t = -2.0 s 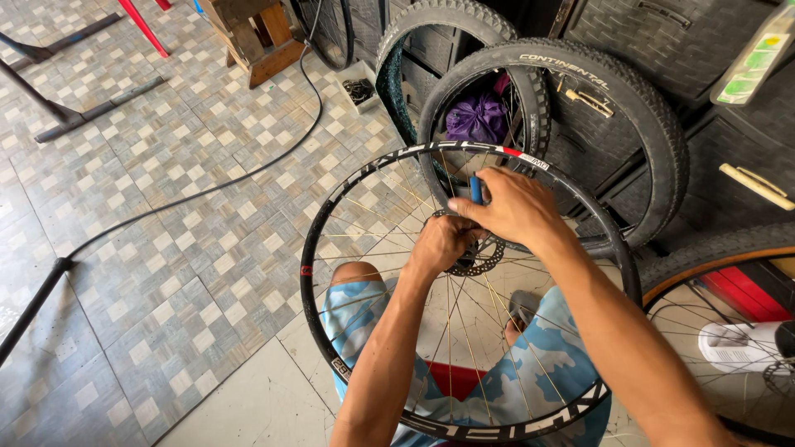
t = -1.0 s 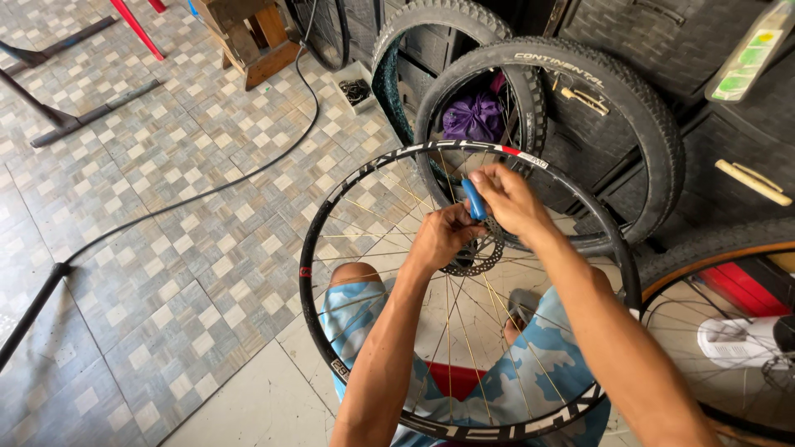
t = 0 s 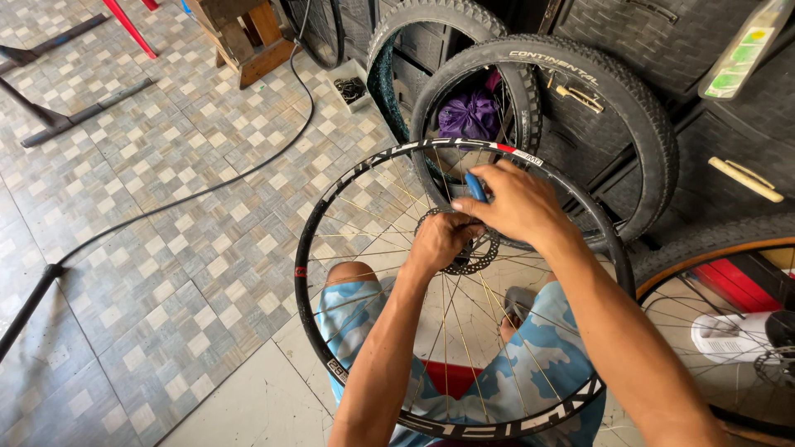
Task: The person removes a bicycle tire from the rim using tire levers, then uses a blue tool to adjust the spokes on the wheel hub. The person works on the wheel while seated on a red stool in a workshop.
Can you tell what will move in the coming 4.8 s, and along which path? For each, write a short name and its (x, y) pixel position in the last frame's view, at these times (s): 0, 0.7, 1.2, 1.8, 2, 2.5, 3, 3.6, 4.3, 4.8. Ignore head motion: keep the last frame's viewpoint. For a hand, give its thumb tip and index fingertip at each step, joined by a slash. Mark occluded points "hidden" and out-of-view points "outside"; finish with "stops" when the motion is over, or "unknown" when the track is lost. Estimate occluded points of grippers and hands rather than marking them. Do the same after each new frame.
blue T-handle wrench: (475, 190) (475, 202) (477, 203) (473, 190) (476, 194) (472, 207) (461, 201) (458, 200) (474, 171) (470, 176)
left hand: (481, 228)/(479, 222) (483, 232)/(472, 231) (467, 228)/(473, 224) (476, 225)/(467, 219) (472, 224)/(466, 217) (472, 222)/(474, 223) (479, 223)/(464, 216) (468, 225)/(465, 217) (465, 228)/(469, 215) (443, 198)/(442, 206)
right hand: (465, 196)/(473, 177) (473, 181)/(479, 178) (467, 220)/(464, 208) (462, 211)/(467, 167) (461, 215)/(470, 172) (482, 198)/(463, 205) (461, 195)/(484, 171) (462, 206)/(450, 195) (473, 177)/(464, 157) (469, 184)/(462, 161)

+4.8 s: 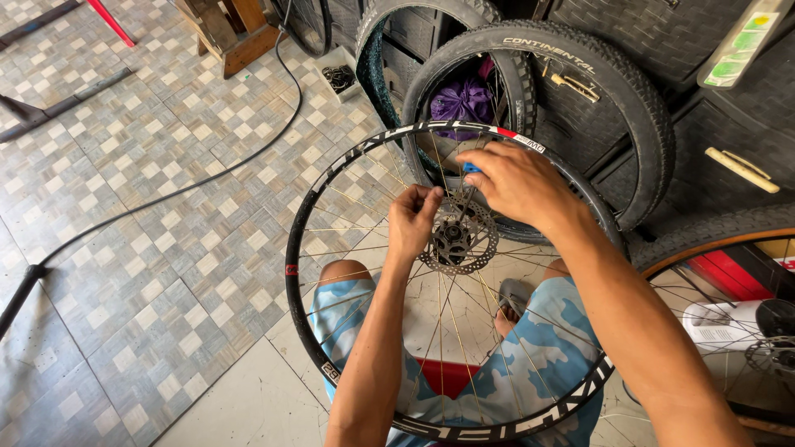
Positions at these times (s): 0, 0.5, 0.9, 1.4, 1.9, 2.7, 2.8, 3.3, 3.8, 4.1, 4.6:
blue T-handle wrench: (470, 170) (464, 175) (462, 175) (457, 178) (455, 184) (447, 193) (447, 199) (475, 186) (463, 169) (466, 199) (474, 179)
left hand: (441, 192)/(439, 200) (464, 204)/(462, 194) (463, 205)/(460, 197) (462, 208)/(462, 201) (450, 214)/(457, 205) (462, 209)/(459, 201) (455, 212)/(453, 200) (473, 212)/(454, 209) (472, 207)/(461, 200) (463, 208)/(462, 207) (469, 211)/(468, 209)
right hand: (469, 178)/(462, 155) (463, 184)/(456, 163) (462, 183)/(454, 164) (457, 187)/(456, 158) (428, 197)/(457, 181) (464, 197)/(449, 187) (463, 202)/(457, 203) (498, 166)/(483, 163) (461, 190)/(467, 167) (469, 194)/(459, 198) (480, 150)/(461, 154)

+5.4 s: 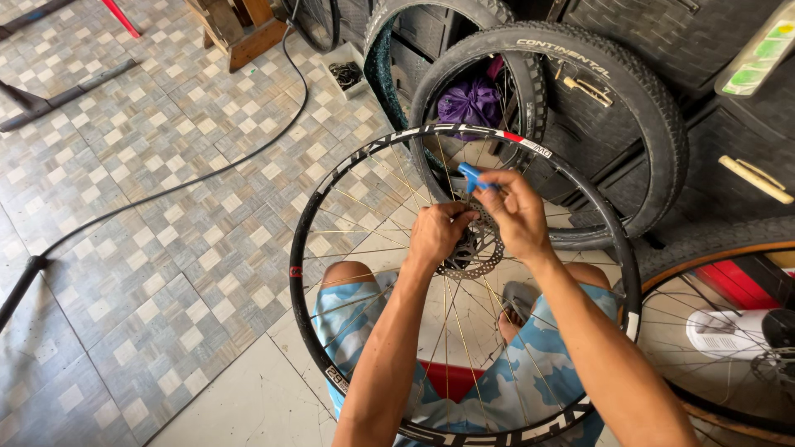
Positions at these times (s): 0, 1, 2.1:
right hand: (483, 196)/(477, 187) (489, 172)/(469, 166) (493, 169)/(480, 169)

